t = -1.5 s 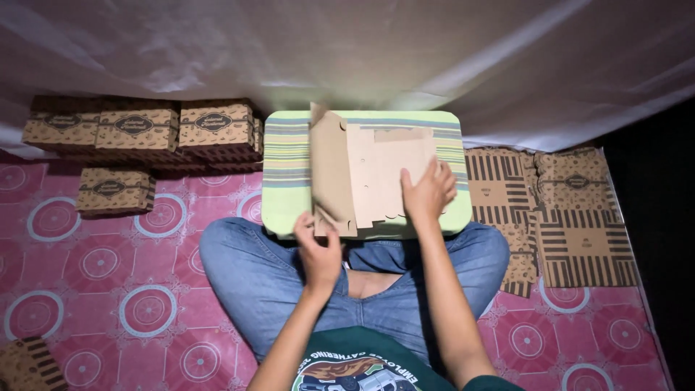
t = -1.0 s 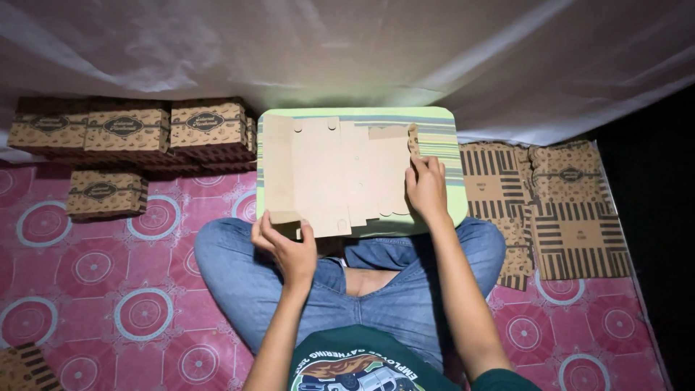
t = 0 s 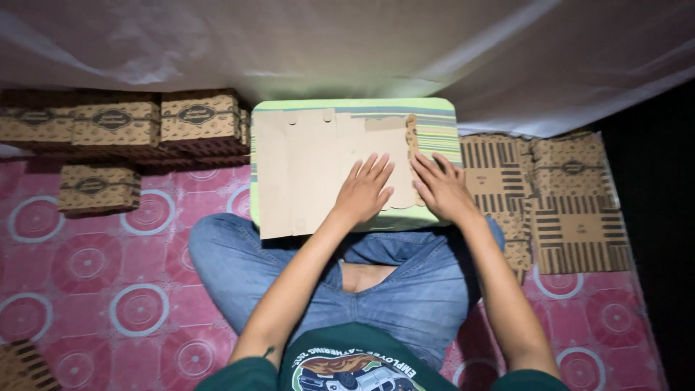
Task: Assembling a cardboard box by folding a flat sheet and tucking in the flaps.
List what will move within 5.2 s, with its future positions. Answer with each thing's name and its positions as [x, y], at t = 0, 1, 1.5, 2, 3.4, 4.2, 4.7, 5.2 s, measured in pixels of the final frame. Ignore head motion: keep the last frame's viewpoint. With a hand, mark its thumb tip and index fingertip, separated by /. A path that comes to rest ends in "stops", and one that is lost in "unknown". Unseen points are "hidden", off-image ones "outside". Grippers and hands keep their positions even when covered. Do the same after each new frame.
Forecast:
brown cardboard box blank: [350, 168] [348, 167] [350, 168] [343, 171] [335, 172] [344, 172] [375, 171] [370, 171]
left hand: [392, 190]/[390, 165] [393, 184]/[392, 156] [357, 186]/[351, 158] [345, 188]/[343, 159] [311, 164]/[297, 137] [343, 171]/[360, 161] [351, 204]/[352, 179] [353, 204]/[352, 182]
right hand: [417, 183]/[412, 159] [405, 169]/[417, 147] [430, 162]/[431, 148] [369, 157]/[362, 147] [352, 155]/[358, 136] [358, 211]/[376, 184] [400, 197]/[398, 200] [383, 202]/[387, 186]

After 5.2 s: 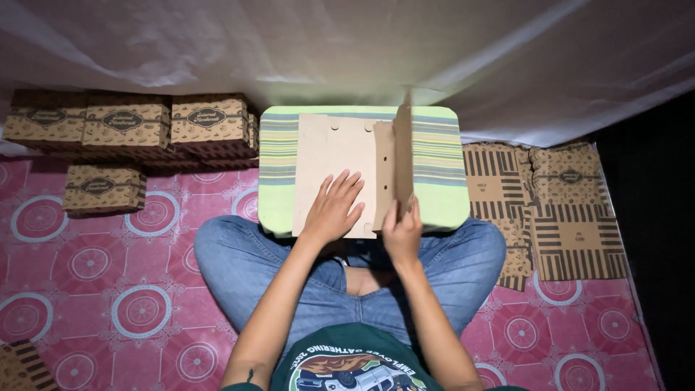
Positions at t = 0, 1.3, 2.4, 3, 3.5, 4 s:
brown cardboard box blank: [380, 174] [402, 167] stops
left hand: [363, 206]/[361, 184] [331, 207]/[331, 201] [324, 212]/[338, 199] [384, 227]/[387, 215] [399, 201]/[391, 198] [398, 201]/[391, 197]
right hand: [393, 204]/[397, 189] [381, 214]/[381, 193] [393, 207]/[405, 182] [418, 215]/[424, 186] [404, 202]/[424, 172] [435, 216]/[444, 187]

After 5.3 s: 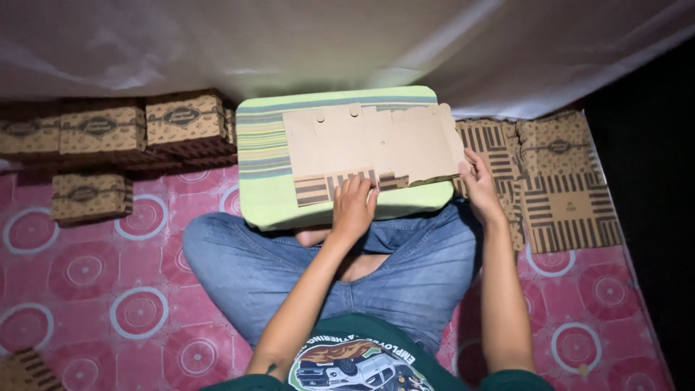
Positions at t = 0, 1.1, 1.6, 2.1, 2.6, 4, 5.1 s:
brown cardboard box blank: [379, 153] [383, 171] [342, 194] [365, 177] [370, 152] [372, 160] [373, 158]
left hand: [379, 194]/[374, 189] [384, 226]/[374, 212] [320, 230]/[302, 197] [308, 167]/[306, 147] [296, 211]/[299, 182] [306, 209]/[302, 195] [310, 196]/[306, 187]
right hand: [458, 170]/[470, 148] [436, 225]/[449, 216] [401, 248]/[398, 236] [406, 198]/[413, 186] [402, 186]/[403, 181] [353, 205]/[349, 189] [325, 196]/[334, 166]

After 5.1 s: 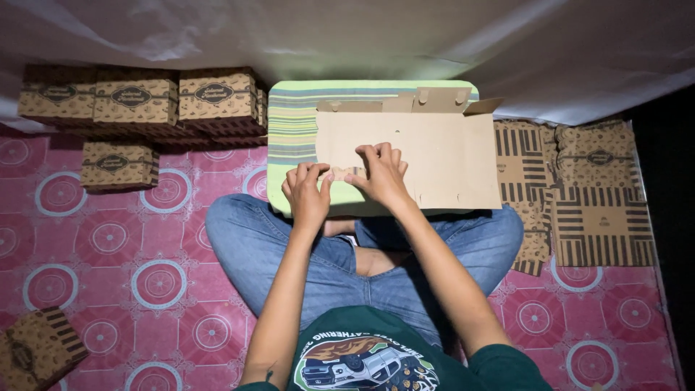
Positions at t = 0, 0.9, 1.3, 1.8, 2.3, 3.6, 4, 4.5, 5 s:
brown cardboard box blank: [401, 147] [396, 147] [402, 148] [404, 146] [400, 145] [350, 151] [354, 153] [351, 151] [349, 150]
left hand: [333, 180]/[329, 170] [351, 186]/[349, 170] [387, 183]/[380, 164] [387, 173]/[372, 147] [384, 173]/[364, 145] [363, 199]/[365, 190] [363, 207]/[368, 189] stops
right hand: [348, 181]/[359, 151] [401, 211]/[398, 162] [411, 177]/[410, 154] [390, 183]/[407, 147] [416, 178]/[433, 140] [399, 181]/[400, 177] [377, 218]/[371, 193] [401, 214]/[395, 194] [416, 200]/[420, 184]

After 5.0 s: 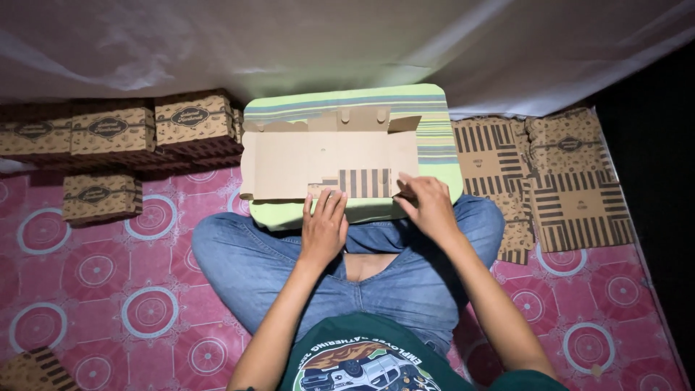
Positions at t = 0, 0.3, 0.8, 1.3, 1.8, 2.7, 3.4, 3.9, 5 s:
brown cardboard box blank: [327, 161] [327, 161] [329, 159] [325, 163] [330, 169] [354, 152] stops
left hand: [343, 216]/[346, 195] [344, 216]/[347, 195] [343, 216]/[348, 195] [348, 222]/[335, 214] [366, 221]/[350, 212] [309, 179]/[307, 173] [332, 233]/[325, 223] [325, 196]/[317, 197] [311, 208]/[303, 199]
right hand: [398, 203]/[400, 188] [394, 197]/[411, 151] [419, 194]/[433, 154] [403, 225]/[396, 217] [403, 218]/[420, 203] [408, 214]/[417, 205] [404, 226]/[404, 222] [407, 190]/[408, 187] [328, 208]/[328, 202]

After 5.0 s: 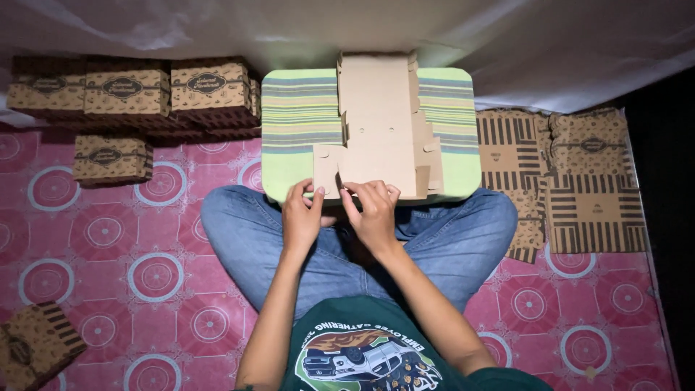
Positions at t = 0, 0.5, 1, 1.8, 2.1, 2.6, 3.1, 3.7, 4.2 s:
left hand: [324, 190]/[316, 180] [336, 195]/[332, 179] [343, 194]/[335, 179] [345, 194]/[338, 182] [341, 192]/[340, 186] [345, 193]/[342, 184] [353, 197]/[349, 186] [346, 198]/[341, 188] [390, 202]/[388, 191]
right hand: [343, 192]/[343, 186] [347, 196]/[349, 191] [346, 200]/[350, 193] [348, 200]/[349, 195] [346, 201]/[347, 197] [348, 204]/[347, 197] [358, 197]/[354, 186] [370, 189]/[368, 181] [422, 190]/[434, 177]

